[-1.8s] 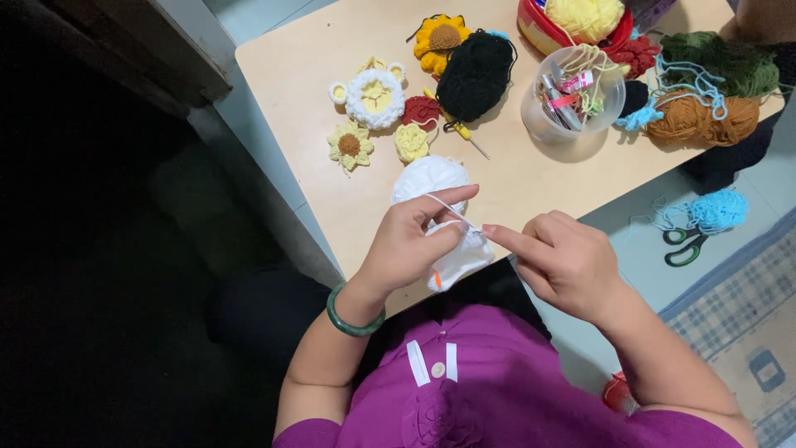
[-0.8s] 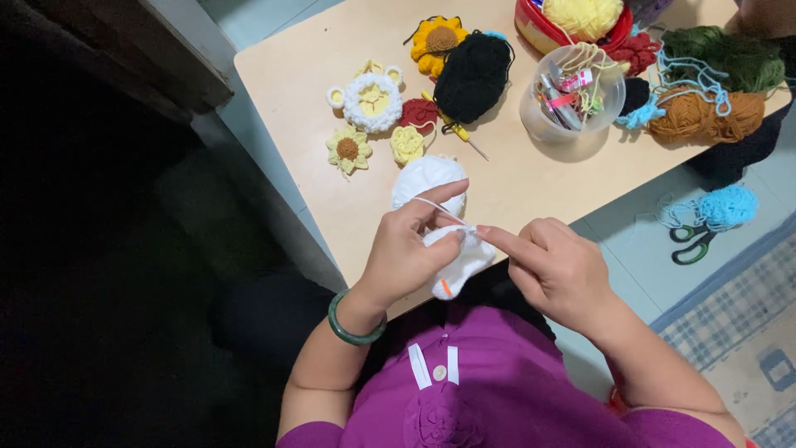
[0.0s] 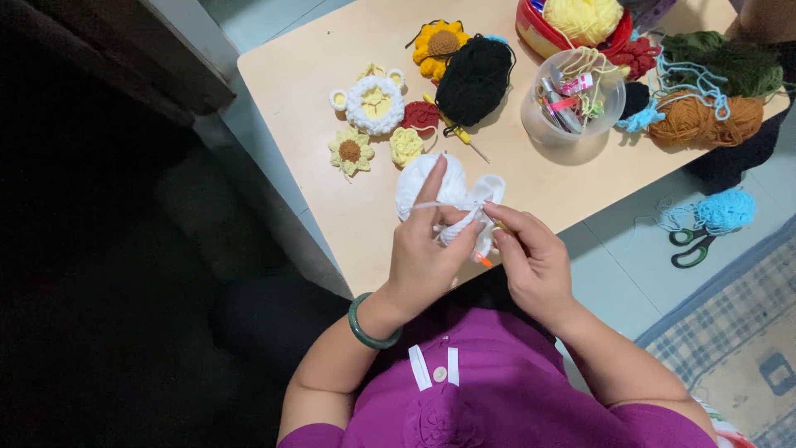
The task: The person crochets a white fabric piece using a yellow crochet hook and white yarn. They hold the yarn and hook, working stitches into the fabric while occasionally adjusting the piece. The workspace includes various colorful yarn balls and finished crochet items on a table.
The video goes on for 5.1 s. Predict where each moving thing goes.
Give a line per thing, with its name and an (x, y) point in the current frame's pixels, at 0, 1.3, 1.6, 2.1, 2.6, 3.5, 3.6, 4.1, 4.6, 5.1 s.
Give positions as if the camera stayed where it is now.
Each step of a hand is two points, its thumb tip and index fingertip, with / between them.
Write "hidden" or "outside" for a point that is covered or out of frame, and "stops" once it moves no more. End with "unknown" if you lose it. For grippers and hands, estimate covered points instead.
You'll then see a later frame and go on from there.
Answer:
white crochet piece: (480, 218) (474, 256) (473, 244) (475, 254) (471, 263) (467, 256) (471, 263) (464, 256) (486, 218) (484, 256)
yellow crochet hook: (496, 225) (507, 249) (501, 243) (504, 239) (504, 236) (506, 243) (504, 243) (489, 234) (503, 233) (522, 237)
left hand: (471, 227)/(461, 200) (461, 249)/(480, 197) (480, 244)/(500, 196) (477, 246)/(477, 179) (468, 248)/(483, 212) (473, 230)/(484, 189) (466, 228)/(478, 183) (464, 231)/(480, 208) (479, 226)/(468, 174) (477, 252)/(474, 196)
right hand: (499, 231)/(483, 205) (518, 256)/(494, 235) (508, 250)/(485, 231) (506, 241)/(500, 225) (518, 243)/(506, 235) (512, 246)/(491, 228) (510, 247)/(490, 230) (526, 245)/(488, 230) (506, 235)/(488, 210) (517, 245)/(493, 229)

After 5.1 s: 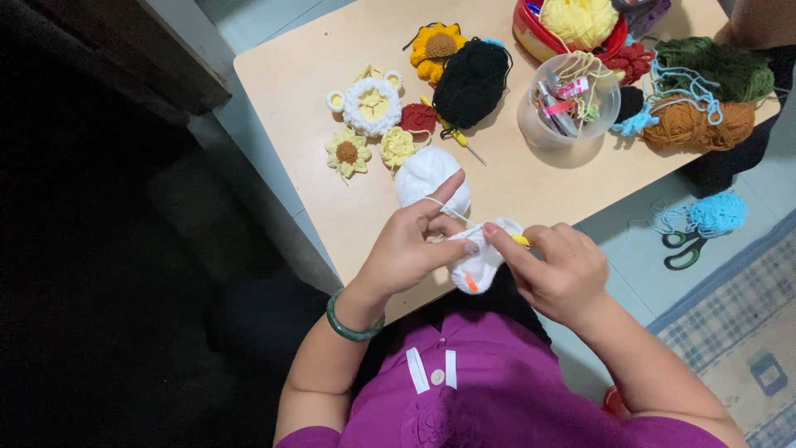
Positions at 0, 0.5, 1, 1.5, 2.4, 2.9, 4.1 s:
white crochet piece: (481, 258) (472, 250) (471, 238) (473, 250) (476, 268) (466, 246) (478, 246)
yellow crochet hook: (519, 239) (508, 242) (505, 241) (500, 233) (516, 251) (505, 241) hidden
left hand: (474, 254)/(471, 198) (463, 233)/(481, 197) (487, 241)/(477, 177) (476, 248)/(460, 169) (479, 255)/(489, 199) (470, 223)/(475, 179) (479, 232)/(482, 182)

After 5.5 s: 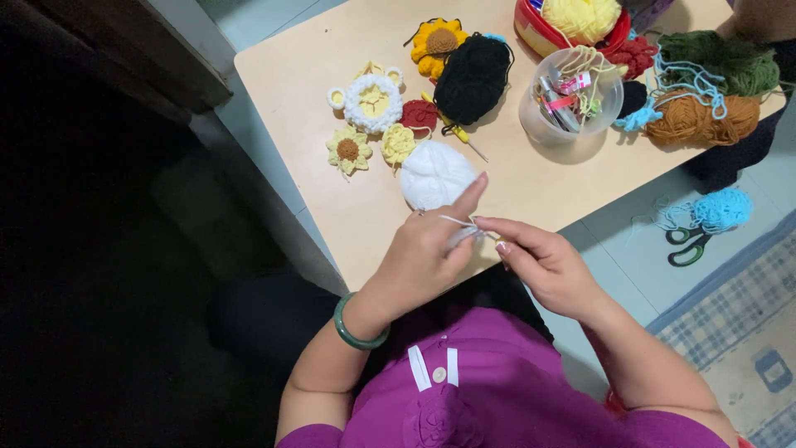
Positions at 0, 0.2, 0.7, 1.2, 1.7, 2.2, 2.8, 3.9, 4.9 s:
white crochet piece: (464, 238) (473, 235) (474, 253) (460, 264) (473, 255) (478, 267) (458, 274) (491, 240) (465, 254)
left hand: (469, 239)/(482, 182) (492, 239)/(476, 168) (476, 241)/(466, 168) (462, 240)/(480, 191) (480, 230)/(485, 189) (463, 227)/(474, 182) (461, 230)/(478, 199) (474, 244)/(456, 169) (465, 238)/(478, 184)
right hand: (502, 245)/(475, 218) (505, 235)/(492, 202) (509, 235)/(503, 224) (520, 239)/(510, 237) (513, 244)/(492, 220) (518, 244)/(498, 222) (532, 251)/(490, 240) (508, 239)/(489, 221) (506, 250)/(481, 221)

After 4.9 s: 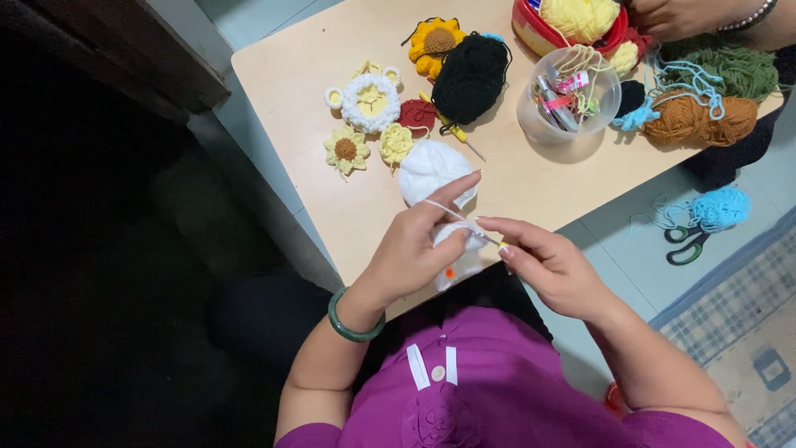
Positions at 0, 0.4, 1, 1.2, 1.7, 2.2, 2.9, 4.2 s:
yellow crochet hook: (501, 245) (491, 232) (500, 232) (499, 234) (506, 249) (504, 237) (523, 237) (520, 240)
left hand: (462, 237)/(476, 183) (477, 237)/(465, 163) (469, 240)/(466, 167) (465, 244)/(471, 178) (480, 251)/(489, 197) (466, 222)/(474, 176) (462, 229)/(475, 186) (472, 251)/(456, 166)
right hand: (504, 248)/(478, 219) (500, 238)/(486, 220) (508, 238)/(502, 228) (507, 239)/(498, 232) (514, 251)/(492, 228) (510, 239)/(489, 214) (525, 247)/(487, 230) (518, 247)/(493, 231)

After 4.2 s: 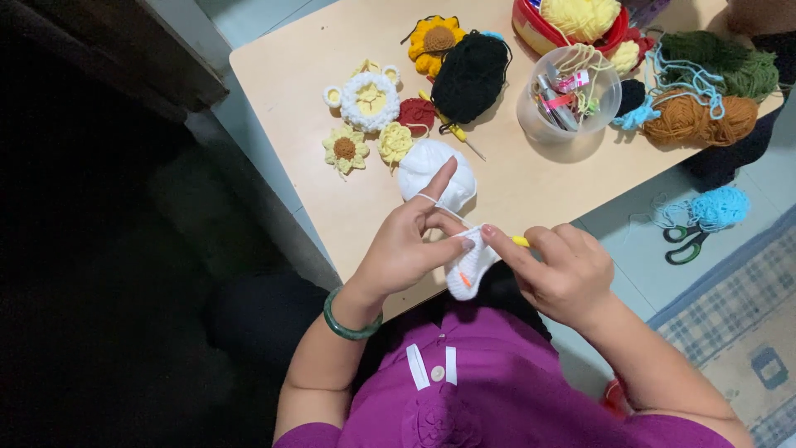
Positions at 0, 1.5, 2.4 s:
white crochet piece: (470, 263) (456, 256) (451, 265)
yellow crochet hook: (519, 240) (496, 229) (501, 243)
left hand: (470, 251)/(454, 166) (471, 247)/(468, 169) (463, 250)/(489, 198)
right hand: (517, 247)/(491, 231) (509, 237)/(498, 227) (523, 254)/(505, 242)

